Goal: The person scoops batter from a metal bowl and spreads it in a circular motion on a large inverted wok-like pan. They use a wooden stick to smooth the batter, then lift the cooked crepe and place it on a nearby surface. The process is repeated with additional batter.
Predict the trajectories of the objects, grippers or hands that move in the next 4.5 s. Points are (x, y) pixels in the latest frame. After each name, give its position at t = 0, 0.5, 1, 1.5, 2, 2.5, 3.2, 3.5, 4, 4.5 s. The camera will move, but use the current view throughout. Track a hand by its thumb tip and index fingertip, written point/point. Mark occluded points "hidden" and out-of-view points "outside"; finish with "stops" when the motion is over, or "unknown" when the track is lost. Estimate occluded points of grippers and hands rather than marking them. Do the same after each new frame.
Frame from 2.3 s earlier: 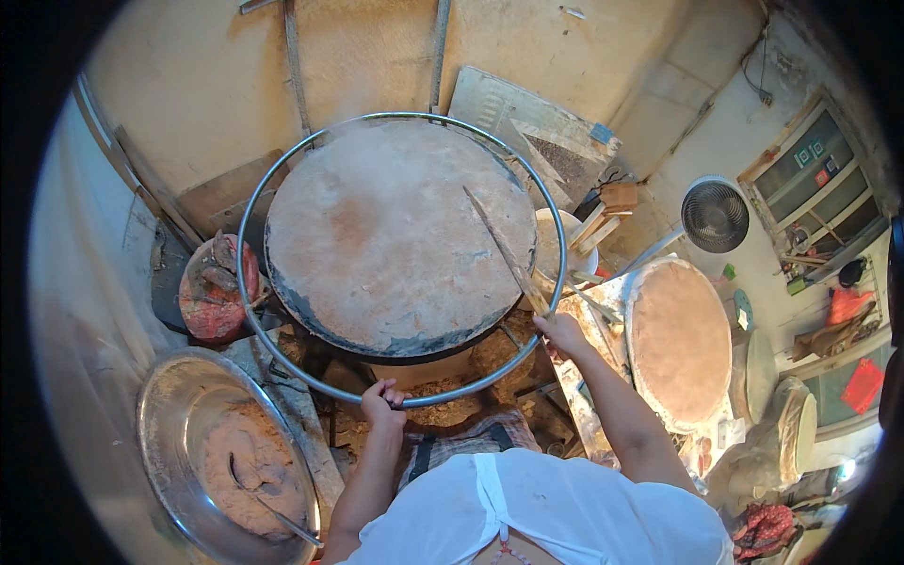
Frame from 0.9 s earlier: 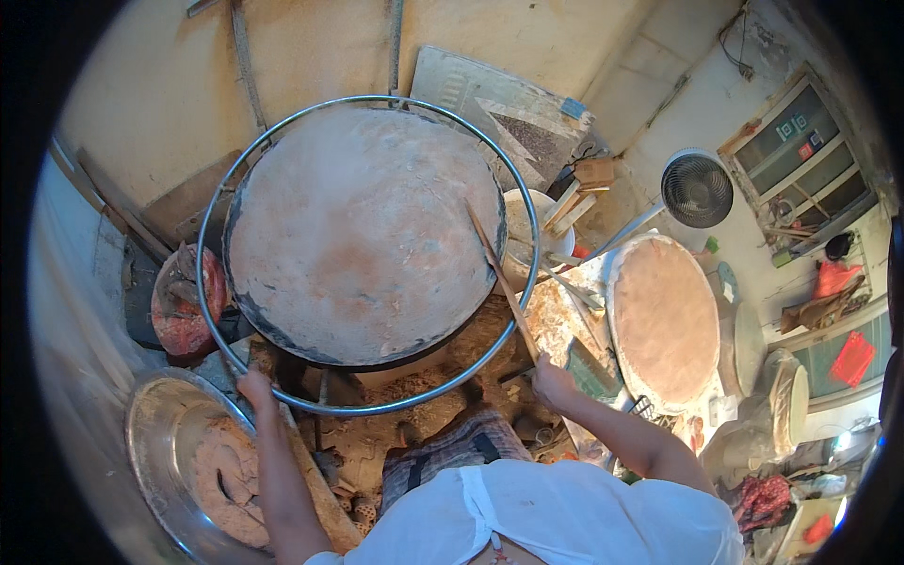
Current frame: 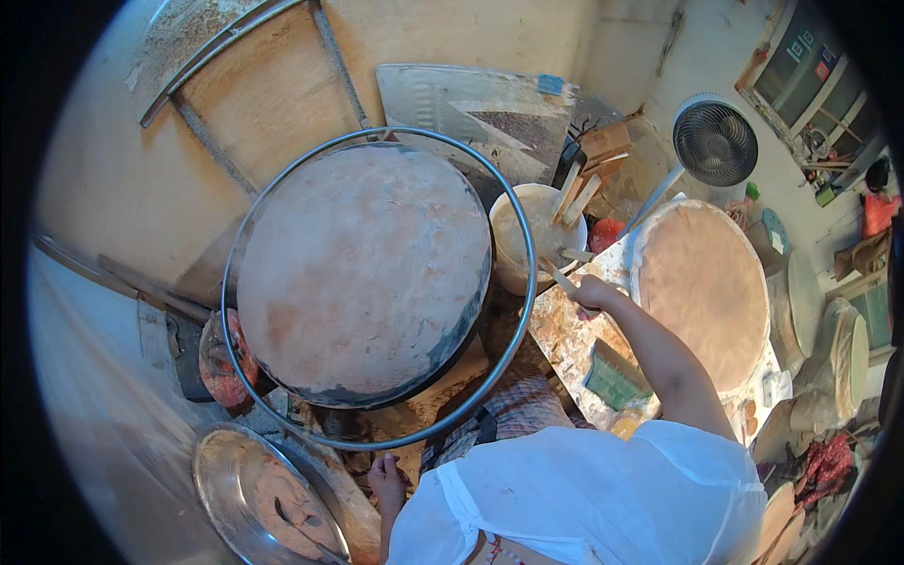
short wooden batter spreader: (562, 278) (576, 255) stops
long wooden smoothing stick: (567, 318) (565, 322) (499, 291) (493, 228) (453, 328) (455, 411) (437, 395) (445, 419) (439, 400) (479, 394)
left hand: (385, 453)/(396, 460) (398, 414)/(418, 432) (499, 296)/(486, 260) (479, 225)/(465, 215) (443, 315)/(436, 299) (434, 415)/(431, 390) (430, 377)/(422, 355) (431, 425)/(426, 400) (438, 382)/(427, 358) (475, 384)/(465, 355)
right hand: (574, 297)/(581, 304) (593, 408)/(598, 405) (583, 403)/(590, 408) (595, 315)/(602, 333) (561, 418)/(569, 431) (549, 486)/(565, 483) (535, 475)/(544, 487) (541, 499)/(558, 499) (533, 488)/(540, 497) (545, 487)/(555, 494)

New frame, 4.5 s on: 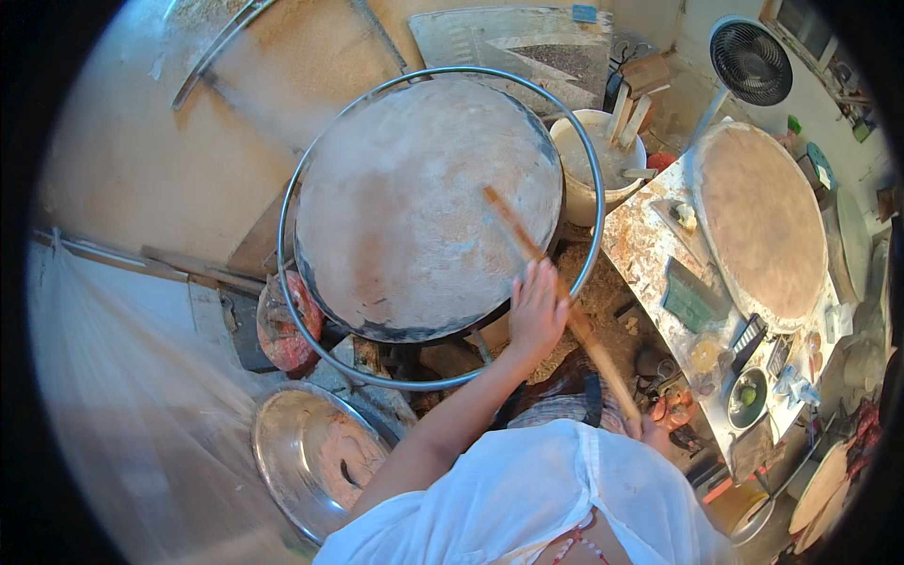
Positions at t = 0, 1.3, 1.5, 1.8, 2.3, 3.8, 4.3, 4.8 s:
long wooden smoothing stick: (565, 307) (514, 199) (480, 232) (468, 311) (569, 286) (430, 316) (472, 259) (644, 277)
left hand: (558, 300)/(545, 270) (510, 188)/(491, 173) (473, 222)/(454, 205) (451, 302)/(432, 280) (573, 302)/(563, 269) (406, 295)/(390, 280) (404, 375)/(410, 367) (450, 386)/(456, 384)
right hand: (632, 418)/(640, 426) (621, 290)/(634, 320) (598, 317)/(615, 343) (588, 378)/(607, 386) (634, 414)/(643, 419) (528, 376)/(547, 389) (532, 383)/(537, 395) (639, 275)/(616, 297)

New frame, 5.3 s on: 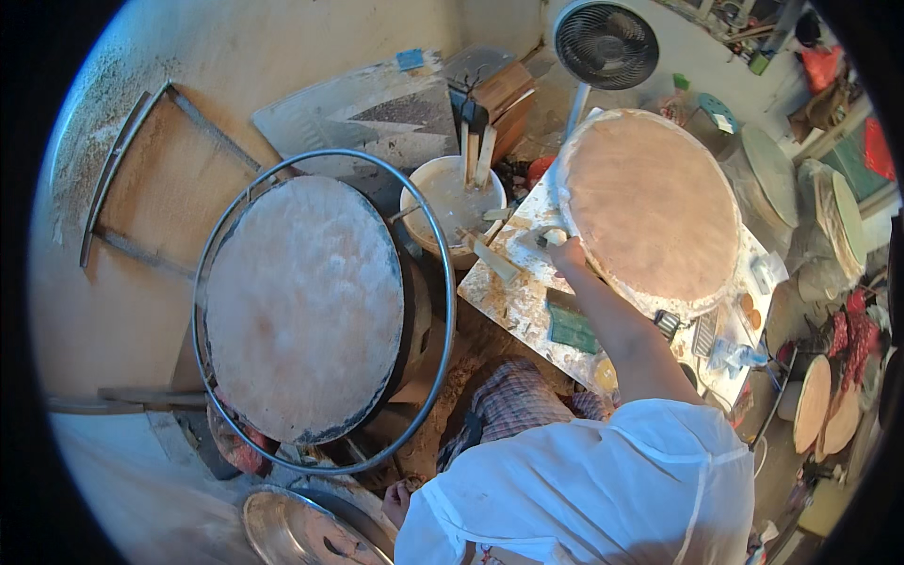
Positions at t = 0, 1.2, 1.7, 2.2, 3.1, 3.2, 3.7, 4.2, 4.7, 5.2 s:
partly eaten yellow pear: (555, 239) outside outside outside outside outside (538, 274) (555, 245) stops
green flat scraper: (572, 323) (572, 323) (572, 323) (572, 323) (572, 323) (572, 323) (572, 323) (572, 323) (577, 319) (485, 317)
left hand: (399, 484)/(405, 486) outside/(394, 546) outside outside/(317, 556) (302, 526)/(309, 507) (309, 512)/(317, 494) (345, 460)/(351, 446) (370, 445)/(375, 434) (384, 455)/(414, 458) (328, 464)/(348, 459)
right hand: (545, 244)/(566, 243) outside outside outside outside outside (546, 275)/(540, 274) (557, 265)/(569, 241) (586, 353)/(592, 316) (530, 331)/(540, 322)

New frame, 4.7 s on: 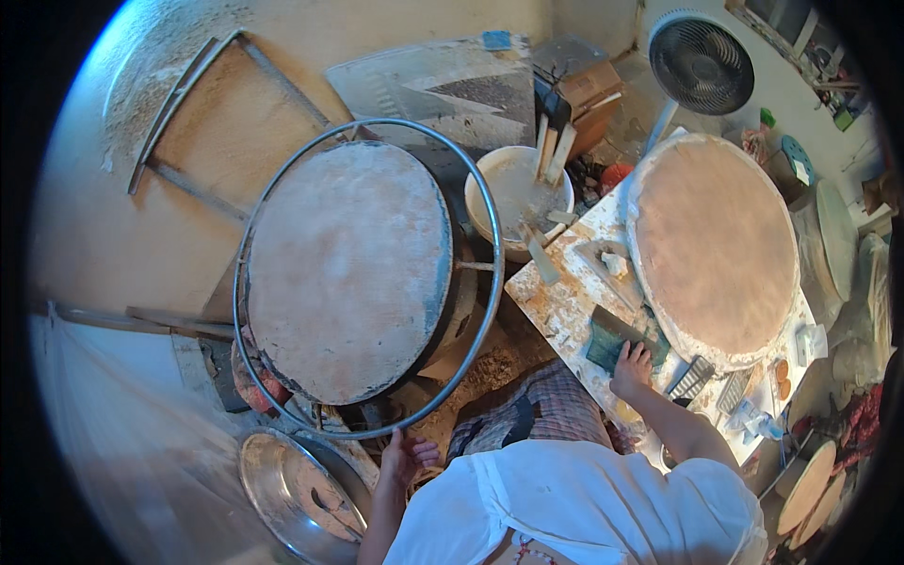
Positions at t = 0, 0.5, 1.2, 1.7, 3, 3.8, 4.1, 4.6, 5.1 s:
large round pan with steel ring handle: (350, 274) (366, 268) (381, 274) (353, 274) (346, 277) stops
large thin crepe: (347, 273) (347, 273) (347, 273) (347, 273) (344, 273) (341, 265) (342, 268) (338, 271) (350, 251)
green flat scraper: (617, 343) (524, 327) (427, 283) (417, 318) (395, 343) (395, 351) (392, 361) (388, 377) (368, 385)
left hand: (393, 429)/(422, 438) (337, 421)/(359, 421) (267, 369)/(278, 375) (356, 424)/(373, 427) (450, 487)/(451, 488) (351, 436)/(374, 432) (322, 409)/(345, 410) (332, 379)/(326, 368) (311, 371)/(307, 345)
right hand: (616, 379)/(632, 343) (568, 347)/(580, 340) (471, 294)/(496, 271) (444, 324)/(467, 276) (402, 325)/(416, 277) (393, 330)/(401, 290) (374, 350)/(381, 329) (408, 363)/(418, 327) (358, 312)/(355, 298)

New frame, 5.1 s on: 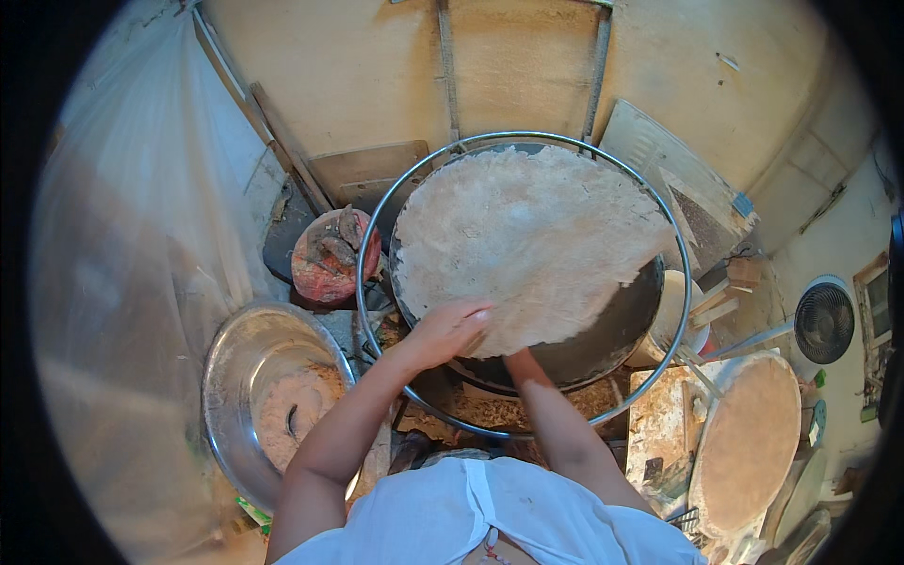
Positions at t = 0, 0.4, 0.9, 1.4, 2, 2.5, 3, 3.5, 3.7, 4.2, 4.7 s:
large thin crepe: (525, 250) (503, 243) (530, 182) (540, 215) (510, 285) (470, 294) (718, 310) (779, 410) (755, 431) (746, 426) (746, 426)
short wooden batter spreader: (689, 355) (689, 355) (689, 355) (689, 355) (689, 355) (689, 355) (689, 355) (689, 355) (689, 355) (680, 353) (670, 351)
green flat scraper: (530, 385) (513, 382) (520, 222) (725, 377) (654, 453) stops
left hand: (483, 334)/(495, 308) (443, 324)/(456, 311) (552, 140)/(545, 140) (527, 295)/(535, 288) (478, 389)/(477, 388) (425, 391)/(426, 381) (573, 397)/(589, 388) (731, 383)/(730, 375) (715, 395)/(714, 391) (675, 433)/(669, 435) (473, 396)/(466, 385)
right hand: (520, 309)/(518, 294) (523, 388)/(531, 363) (544, 243)/(536, 224) (716, 395)/(725, 381) (627, 419)/(648, 405) (496, 263)/(500, 264) (820, 269)/(815, 267) (794, 478)/(788, 475) (756, 497)/(752, 494) (752, 507)/(749, 514) (679, 337)/(676, 330)

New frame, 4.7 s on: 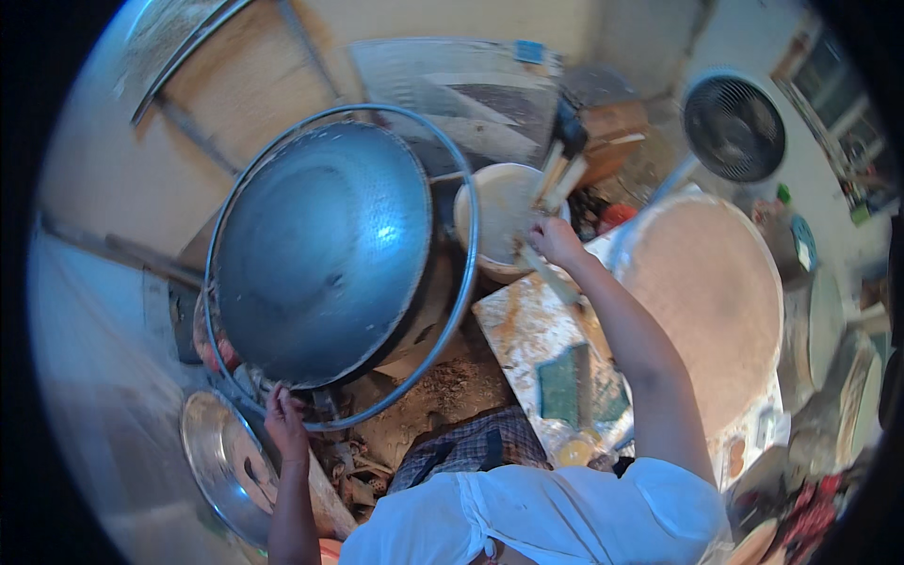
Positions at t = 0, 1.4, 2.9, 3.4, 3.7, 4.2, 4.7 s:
large round pan with steel ring handle: (323, 254) (307, 268) stops
short wooden batter spreader: (544, 261) (543, 306) (451, 272) (372, 298) (344, 328) (378, 277) (406, 285)
metal ladle: hidden (286, 519) (191, 435) (224, 391) (267, 489) stops
lump of thick pinkish batter: hidden hidden (193, 390) (321, 332) (346, 318) (360, 283) (382, 279)
left hand: (287, 399)/(286, 389) (325, 535)/(330, 537) (241, 453)/(255, 463) (270, 410)/(282, 413) (271, 481)/(275, 488) (279, 389)/(293, 395) (260, 395)/(278, 397)
right hand: (539, 243)/(536, 236) (535, 358)/(533, 367) (451, 342)/(448, 369) (385, 363)/(385, 395) (381, 396)/(403, 406) (393, 356)/(413, 382) (425, 378)/(445, 386)

